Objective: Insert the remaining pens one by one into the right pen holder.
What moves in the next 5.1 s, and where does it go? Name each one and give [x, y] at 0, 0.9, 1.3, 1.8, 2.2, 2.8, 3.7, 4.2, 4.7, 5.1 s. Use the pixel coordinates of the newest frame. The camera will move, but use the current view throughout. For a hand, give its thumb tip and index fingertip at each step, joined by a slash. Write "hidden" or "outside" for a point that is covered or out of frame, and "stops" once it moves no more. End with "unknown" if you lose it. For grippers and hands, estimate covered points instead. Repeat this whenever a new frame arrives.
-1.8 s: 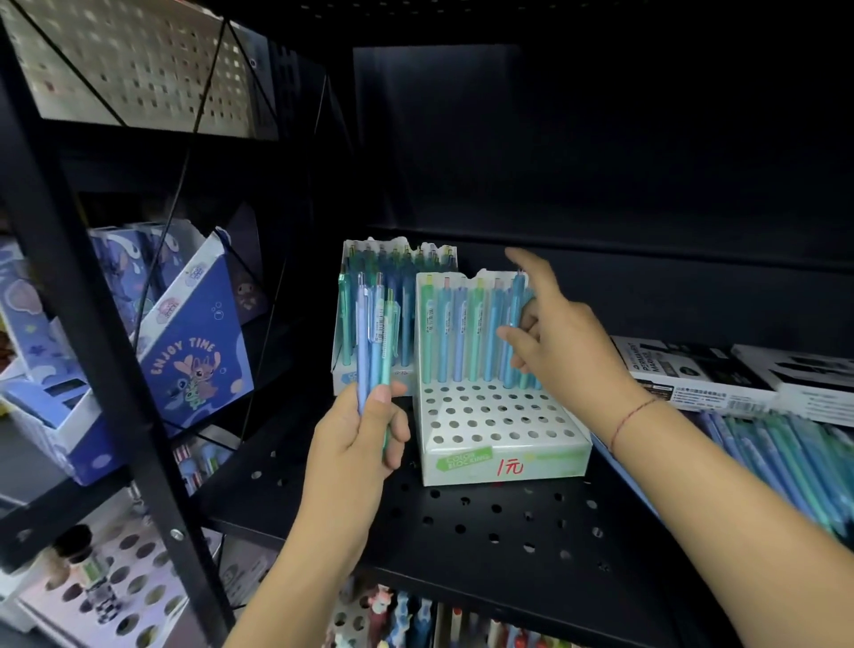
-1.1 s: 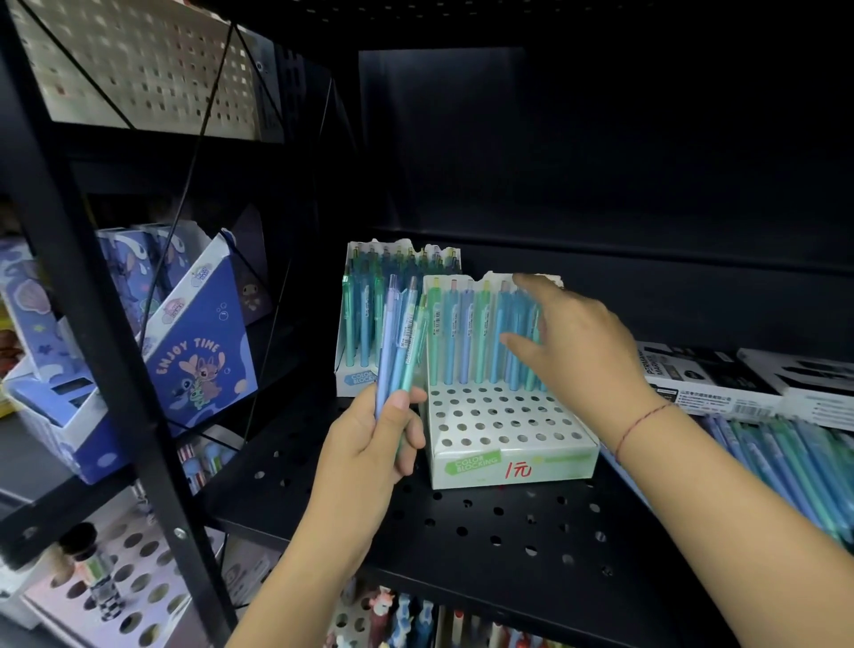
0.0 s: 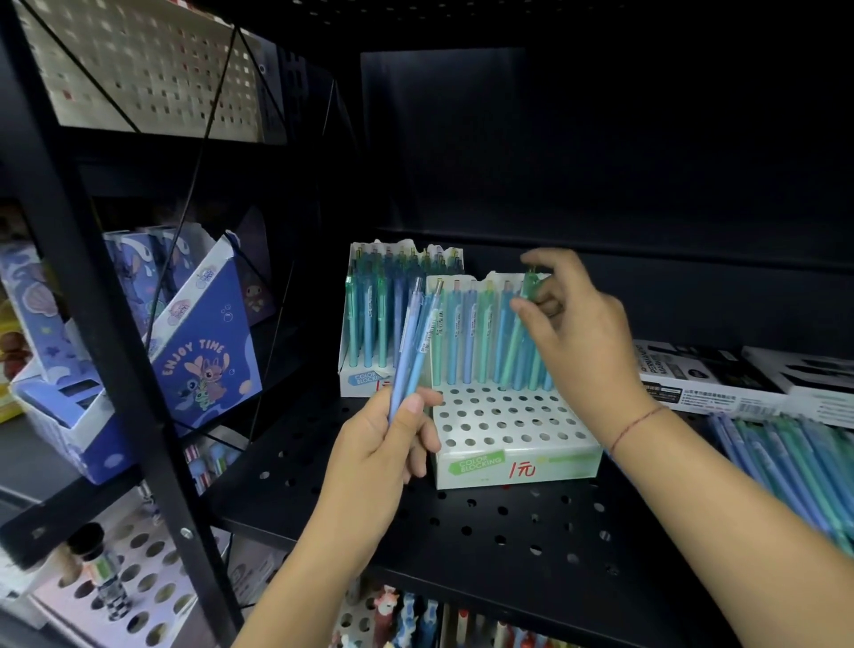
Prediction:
light blue pen: [424, 342] [450, 349] [522, 312] [489, 338] [487, 343] hidden hidden hidden hidden hidden
periwinkle pen: [404, 350] [426, 355] [418, 353] [418, 354] [420, 356] [440, 359] [470, 340] hidden hidden hidden
left hand: [415, 395]/[445, 399] [430, 395]/[450, 443] [423, 395]/[455, 435] [422, 396]/[453, 384] [425, 396]/[456, 387] [447, 410]/[451, 417] [463, 421]/[421, 352] stops
right hand: [513, 296]/[522, 255] [451, 330]/[438, 322] [525, 284]/[545, 226] [486, 311]/[484, 255] [494, 320]/[489, 258] [447, 326]/[430, 322] [465, 321]/[461, 261] [547, 267]/[544, 254] [690, 441]/[718, 406] [614, 414]/[680, 441]

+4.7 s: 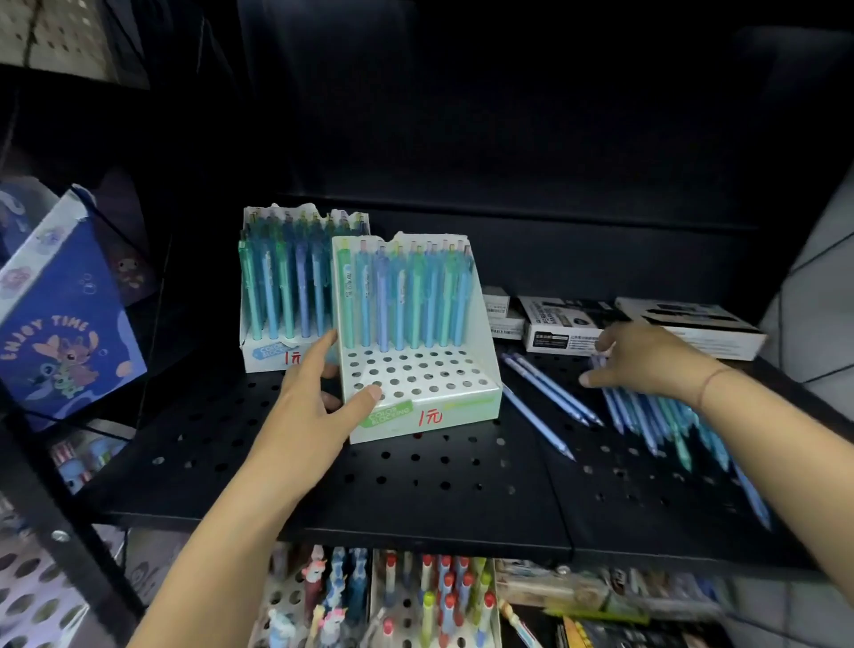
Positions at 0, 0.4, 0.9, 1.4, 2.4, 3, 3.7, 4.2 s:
bunch of periwinkle pens: hidden [567, 397] [564, 408] [557, 395] [579, 326] [551, 294] [354, 286] [271, 290]
periwinkle pen: hidden hidden hidden hidden hidden hidden [394, 289] [396, 262]
left hand: [375, 380]/[332, 320] [376, 380]/[333, 318] [375, 381]/[333, 320] [376, 382]/[335, 319] [375, 382]/[334, 320] [433, 338]/[411, 276] [367, 330]/[388, 360] [295, 345]/[322, 358]
right hand: [575, 378]/[597, 347] [514, 361]/[567, 378] [525, 407]/[555, 398] [530, 410]/[556, 382] [548, 326]/[549, 331] [514, 307]/[512, 325] [363, 268]/[362, 272] [382, 249]/[416, 156]

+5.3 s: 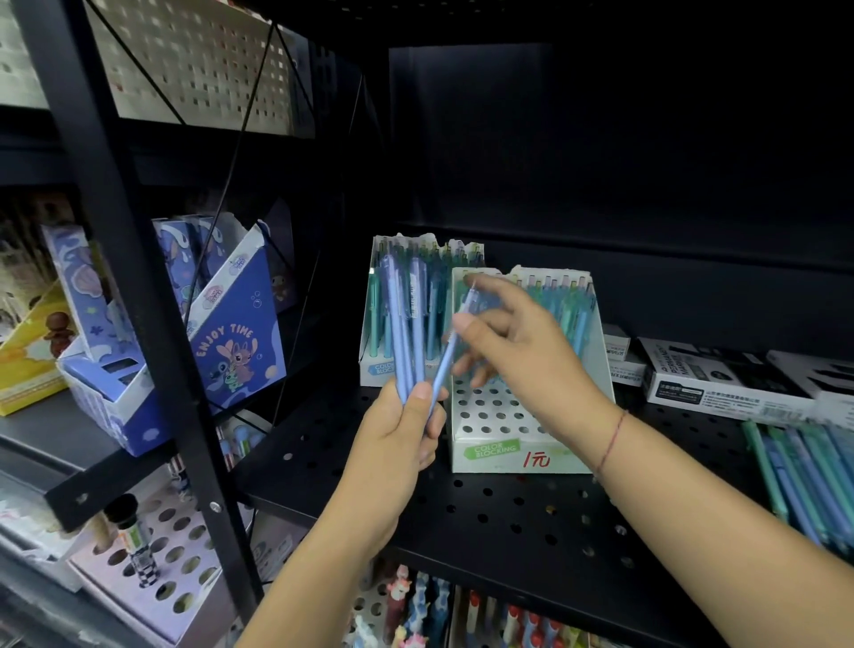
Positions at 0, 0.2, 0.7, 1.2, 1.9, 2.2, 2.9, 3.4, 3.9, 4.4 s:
bunch of periwinkle pens: [407, 325] [410, 327] [397, 326] [415, 326] [402, 327] [406, 330] [436, 337] hidden hidden hidden
periwinkle pen: [451, 347] [468, 342] [477, 325] [462, 336] [471, 340] stops
periwinkle pen: hidden hidden hidden [427, 326] [516, 288] [486, 315] hidden hidden hidden hidden
periwinkle pen: hidden hidden hidden hidden hidden hidden [444, 331] [522, 305] [491, 334] [480, 341]
periwinkle pen: hidden hidden hidden hidden hidden hidden hidden [394, 330] [411, 333] [430, 336]
left hand: [424, 378]/[445, 392] [426, 380]/[444, 400] [418, 382]/[442, 399] [426, 384]/[454, 404] [421, 384]/[455, 394] [423, 385]/[453, 399] [445, 395]/[476, 413] [420, 380]/[456, 396] [428, 386]/[463, 409] [442, 391]/[473, 419]
right hand: [456, 313]/[461, 273] [467, 307]/[486, 254] [464, 305]/[486, 249] [457, 314]/[459, 255] [520, 256]/[551, 201] [479, 298]/[498, 237] [464, 292]/[460, 262] [535, 265]/[558, 217] [489, 302]/[491, 255] [485, 303]/[476, 271]

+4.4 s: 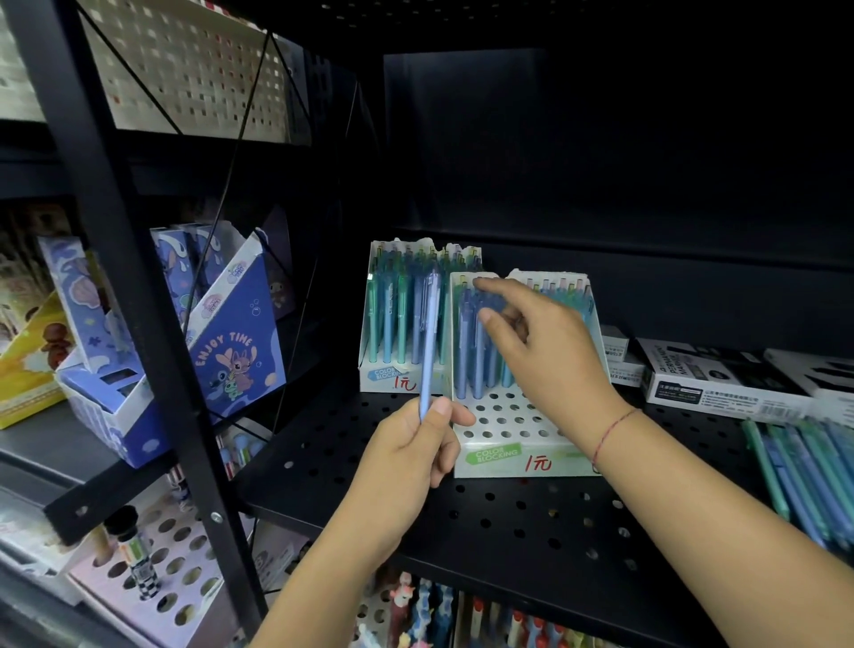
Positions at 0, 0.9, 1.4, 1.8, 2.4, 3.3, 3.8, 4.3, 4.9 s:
periwinkle pen: [479, 345] [498, 343] stops
periwinkle pen: [430, 341] [520, 324] [500, 342] [521, 344] stops
bunch of green and periwinkle pens: hidden hidden hidden [796, 478] [778, 487] [762, 467] [759, 375] [731, 395] [558, 345]
left hand: [443, 396]/[475, 424] [478, 415]/[445, 351] [480, 416]/[447, 353] [496, 413]/[465, 353] [496, 418]/[467, 356] [494, 418]/[468, 358] [495, 417]/[469, 358] [496, 418]/[470, 358] [544, 383]/[563, 430]
right hand: [484, 307]/[474, 275] [516, 293]/[527, 245] [507, 298]/[494, 271] [696, 363]/[712, 370] [704, 465]/[789, 470] [697, 467]/[727, 434] [704, 355]/[721, 376] [674, 382]/[691, 411] [509, 350]/[535, 359]

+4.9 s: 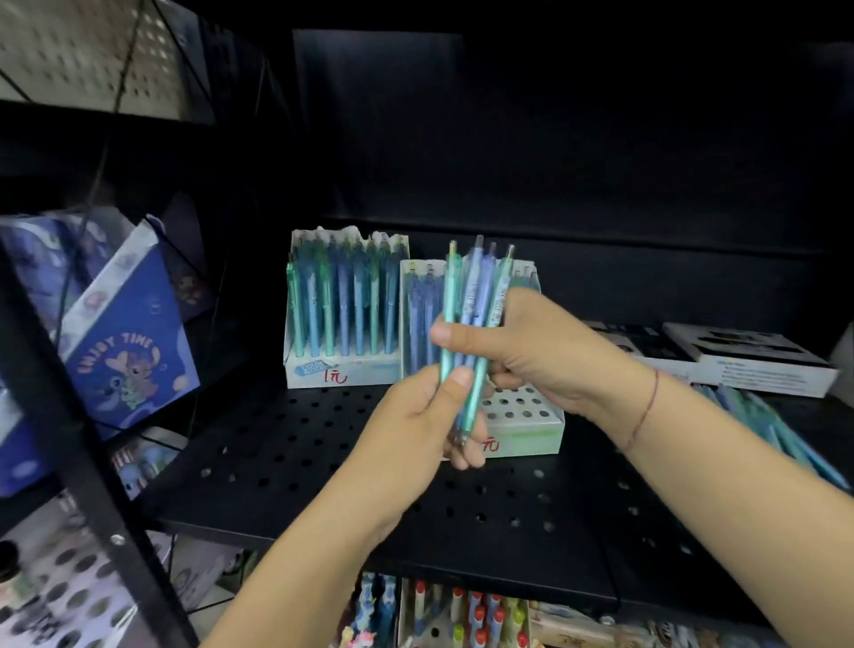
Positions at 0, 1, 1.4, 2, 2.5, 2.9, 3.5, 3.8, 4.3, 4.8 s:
bunch of green and periwinkle pens: [470, 327] [388, 314] [409, 318] [391, 320] [399, 320] [421, 326] hidden hidden hidden hidden
green pen: [490, 334] [470, 326] [463, 328] stops
periwinkle pen: hidden [407, 313] [426, 317] [503, 297] [487, 325] [480, 328] stops
periwinkle pen: hidden hidden hidden hidden hidden [431, 310] [519, 306] [512, 312] [496, 328] [496, 328]
green pen: hidden hidden hidden hidden hidden hidden [385, 320] [387, 321] [394, 325] [434, 342]
left hand: [464, 365]/[483, 409] [391, 364]/[418, 385] [406, 366]/[432, 387] [395, 367]/[424, 385] [402, 368]/[430, 386] [417, 372]/[449, 382] [397, 366]/[433, 391] [401, 367]/[435, 394] [404, 370]/[435, 397] [433, 383]/[448, 404]
right hand: [429, 335]/[455, 342] [456, 301]/[464, 235] [469, 292]/[466, 271] [512, 258]/[533, 211] [482, 290]/[482, 257] [480, 274]/[475, 250] [530, 253]/[520, 241] [514, 267]/[510, 249] [491, 293]/[490, 278] [439, 303]/[422, 278]

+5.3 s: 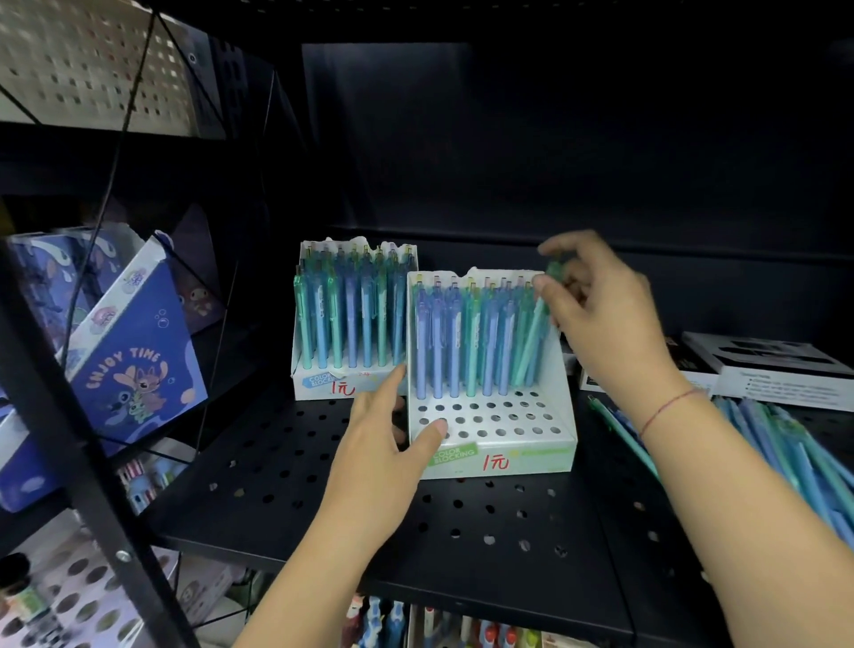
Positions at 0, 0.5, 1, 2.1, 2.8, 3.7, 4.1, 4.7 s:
green pen: [536, 327] [526, 342] stops
bunch of blue and green pens: hidden hidden hidden [683, 457] [666, 442] [662, 353] [673, 318] [496, 335]
light blue pen: hidden hidden hidden hidden hidden [676, 361] [687, 323] [519, 357]
left hand: [445, 414]/[401, 348] [441, 413]/[401, 350] [438, 412]/[398, 351] [439, 414]/[399, 353] [440, 414]/[400, 352] [440, 415]/[402, 353] [439, 394]/[387, 337] [491, 390]/[512, 421]
right hand: [535, 276]/[539, 252] [525, 294]/[520, 293] [645, 296]/[649, 302] [616, 408]/[668, 434] [619, 448]/[650, 421] [632, 349]/[635, 356] [632, 323]/[643, 346] [464, 358]/[476, 338]

